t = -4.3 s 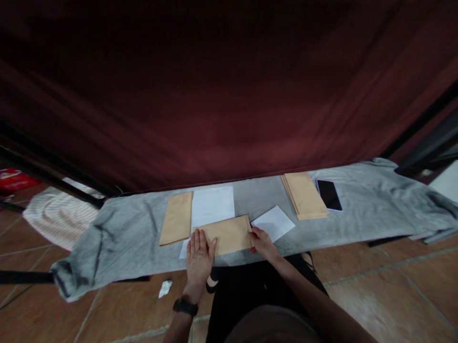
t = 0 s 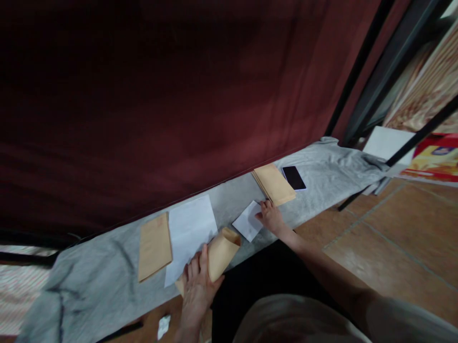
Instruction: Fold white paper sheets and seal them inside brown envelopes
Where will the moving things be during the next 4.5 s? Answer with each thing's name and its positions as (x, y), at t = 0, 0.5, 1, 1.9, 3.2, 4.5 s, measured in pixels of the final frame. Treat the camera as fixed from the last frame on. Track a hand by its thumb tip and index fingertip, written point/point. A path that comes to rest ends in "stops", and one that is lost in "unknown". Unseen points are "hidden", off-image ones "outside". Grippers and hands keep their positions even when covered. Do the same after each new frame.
brown envelope: (213, 259) (212, 260) (212, 260) (214, 263) (227, 252) (242, 207)
folded white paper: (249, 221) (249, 221) (251, 222) (249, 232) (243, 230) hidden
left hand: (215, 272)/(204, 246) (214, 275)/(205, 247) (215, 276)/(205, 248) (216, 272)/(207, 247) (228, 264)/(220, 240) (250, 230)/(244, 230)
right hand: (258, 214)/(259, 204) (260, 215)/(263, 207) (262, 218)/(261, 214) (260, 226)/(263, 233) (247, 238)/(245, 232) unknown

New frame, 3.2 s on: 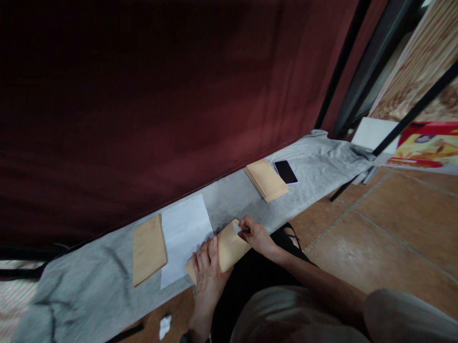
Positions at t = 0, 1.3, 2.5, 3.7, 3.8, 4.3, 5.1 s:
brown envelope: (222, 250) (235, 205) (233, 214) stops
left hand: (224, 261)/(214, 239) (244, 227)/(239, 227) (238, 197)/(236, 188) (248, 240)/(247, 225) (246, 243)/(247, 228) stops

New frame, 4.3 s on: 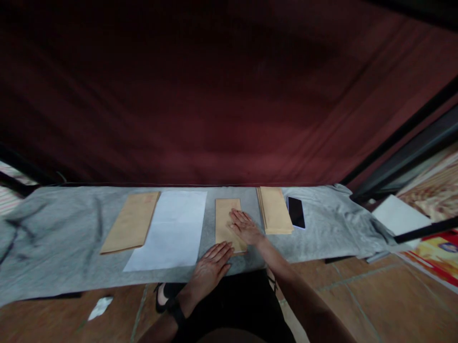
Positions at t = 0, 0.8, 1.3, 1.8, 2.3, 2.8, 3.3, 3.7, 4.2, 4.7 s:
left hand: (229, 267)/(236, 251) (228, 265)/(235, 250) (228, 258)/(234, 250) (227, 252)/(232, 249) (221, 258)/(232, 249) (222, 264)/(229, 250) (238, 268)/(244, 249) (228, 265)/(232, 248) (223, 261)/(224, 248) (241, 239)/(245, 227)
right hand: (233, 226)/(229, 215) (219, 220)/(218, 209) (233, 238)/(230, 224) (244, 249)/(240, 246) (238, 258)/(233, 249) (244, 262)/(238, 248) (246, 262)/(240, 248) (246, 261)/(241, 248) (238, 263)/(235, 248) (239, 262)/(236, 249)

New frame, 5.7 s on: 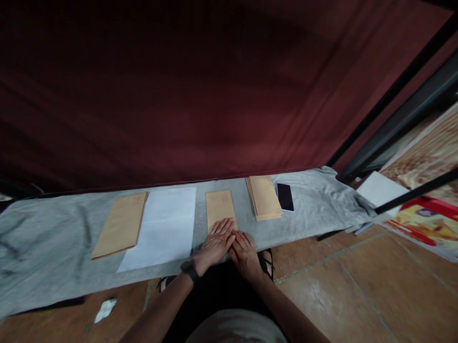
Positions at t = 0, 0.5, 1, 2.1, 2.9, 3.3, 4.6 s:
brown envelope: (220, 212) (221, 215) (221, 215) (231, 214) (234, 215) (229, 214) (230, 216)
left hand: (232, 237)/(235, 224) (219, 253)/(217, 237) (214, 238)/(210, 222) (224, 239)/(230, 229) (230, 203)/(230, 193) (240, 217)/(244, 209) (246, 260)/(245, 242)
right hand: (233, 250)/(228, 237) (233, 250)/(231, 235) (232, 247)/(230, 234) (237, 241)/(233, 241) (236, 247)/(234, 230) (237, 247)/(234, 232) (237, 236)/(230, 228)

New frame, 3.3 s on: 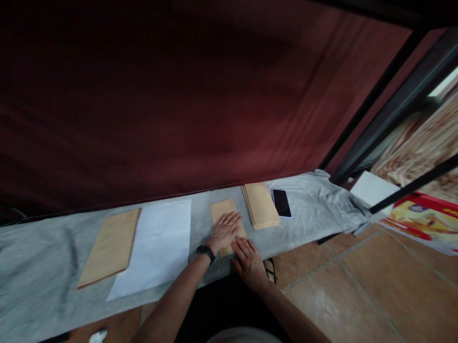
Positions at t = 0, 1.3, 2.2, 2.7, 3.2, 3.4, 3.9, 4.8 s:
left hand: (238, 228)/(242, 218) (246, 274)/(245, 254) (246, 272)/(245, 252) (239, 273)/(238, 254) (220, 263)/(230, 255) (220, 262)/(228, 259) (226, 252)/(228, 243) (237, 216)/(239, 205)
right hand: (236, 261)/(232, 245) (235, 249)/(228, 240) (235, 238)/(232, 225) (243, 260)/(240, 242) (243, 259)/(240, 244) (242, 258)/(238, 244) (241, 263)/(235, 248) (242, 259)/(235, 246)

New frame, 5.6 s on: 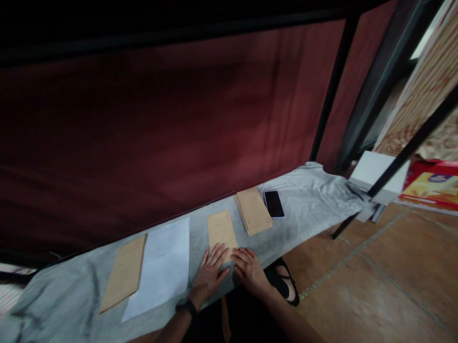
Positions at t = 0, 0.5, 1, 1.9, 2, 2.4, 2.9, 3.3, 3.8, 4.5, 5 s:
right hand: (237, 268)/(230, 258) (236, 271)/(229, 259) (234, 272)/(228, 258) (239, 271)/(229, 259) (238, 271)/(228, 260) (235, 265)/(229, 257) (228, 240)/(225, 230) (221, 229)/(225, 218) (230, 248)/(226, 235) (233, 265)/(228, 248) (234, 265)/(228, 249)

